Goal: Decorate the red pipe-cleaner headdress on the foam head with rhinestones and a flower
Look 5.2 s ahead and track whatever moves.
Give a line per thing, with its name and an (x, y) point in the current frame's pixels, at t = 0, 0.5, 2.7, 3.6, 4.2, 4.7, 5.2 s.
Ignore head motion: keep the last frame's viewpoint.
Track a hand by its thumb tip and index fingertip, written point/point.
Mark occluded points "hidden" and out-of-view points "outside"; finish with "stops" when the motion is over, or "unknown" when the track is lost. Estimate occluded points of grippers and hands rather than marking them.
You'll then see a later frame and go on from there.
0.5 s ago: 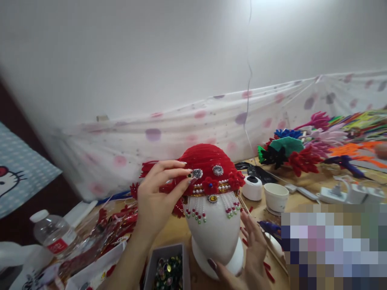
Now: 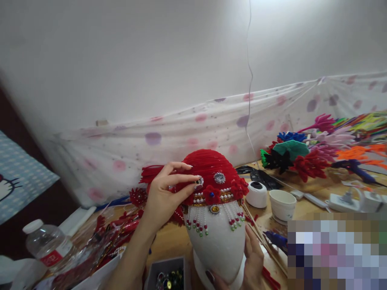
small dark rhinestone: (198, 182) (198, 180) (175, 234) (194, 231) (195, 233) (196, 234) (198, 233)
blue hot glue gun: (279, 240) (279, 240) (347, 218) (234, 197) (238, 181) (240, 184) (236, 194)
left hand: (195, 183)/(200, 178) (194, 181)/(201, 175) (172, 235)/(168, 230) (186, 234)/(189, 234) (188, 234)/(192, 235) (189, 235)/(193, 235) (191, 234)/(195, 234)
right hand: (214, 267)/(247, 227) (213, 263)/(245, 225) (277, 220)/(296, 230) (207, 207)/(228, 206) (216, 200)/(233, 195) (218, 202)/(232, 197) (214, 209)/(236, 210)

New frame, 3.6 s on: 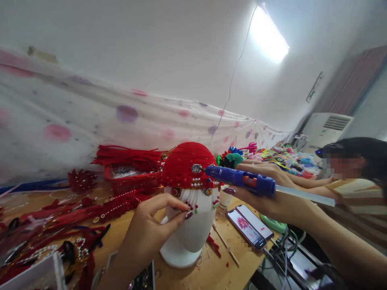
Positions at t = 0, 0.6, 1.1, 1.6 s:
blue hot glue gun: (243, 180) (240, 170) (241, 173) (241, 179)

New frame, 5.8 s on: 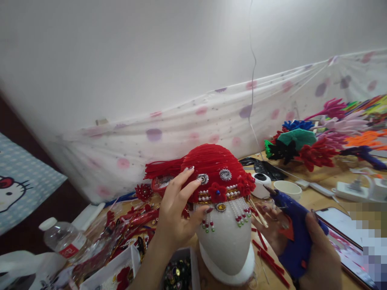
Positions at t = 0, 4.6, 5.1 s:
small dark rhinestone: hidden (157, 259) (173, 255)
blue hot glue gun: (296, 226) hidden (297, 280)
left hand: (206, 204)/(201, 181) (155, 264)/(157, 256) (170, 255)/(171, 259)

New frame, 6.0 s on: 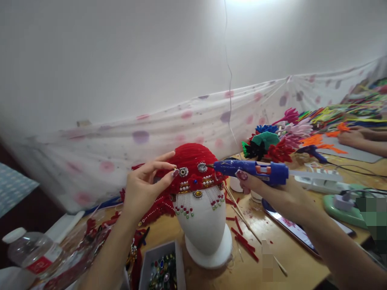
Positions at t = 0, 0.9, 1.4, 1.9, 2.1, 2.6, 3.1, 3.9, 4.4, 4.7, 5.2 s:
small dark rhinestone: (176, 168) (175, 168) (176, 168) (176, 169) (182, 166) (205, 167) (206, 165) (206, 166) stops
blue hot glue gun: (254, 172) (248, 173) (250, 174) (259, 163) (276, 176) (273, 205) (269, 208) (265, 215) (262, 221) stops
left hand: (175, 172)/(175, 169) (175, 169)/(173, 169) (176, 170)/(174, 169) (175, 171)/(173, 171) (181, 171)/(182, 169) (201, 171)/(205, 171) (200, 169)/(208, 164) (200, 164)/(203, 154) (203, 163)/(201, 149) (200, 162)/(198, 149) (200, 165)/(201, 148)
right hand: (236, 173)/(243, 187) (230, 176)/(229, 183) (232, 176)/(224, 178) (243, 158)/(240, 177) (277, 162)/(261, 177) (274, 196)/(259, 204) (268, 200)/(254, 210) (265, 208)/(253, 221) (263, 211)/(253, 222) (261, 214)/(252, 223) (258, 214)/(253, 225)

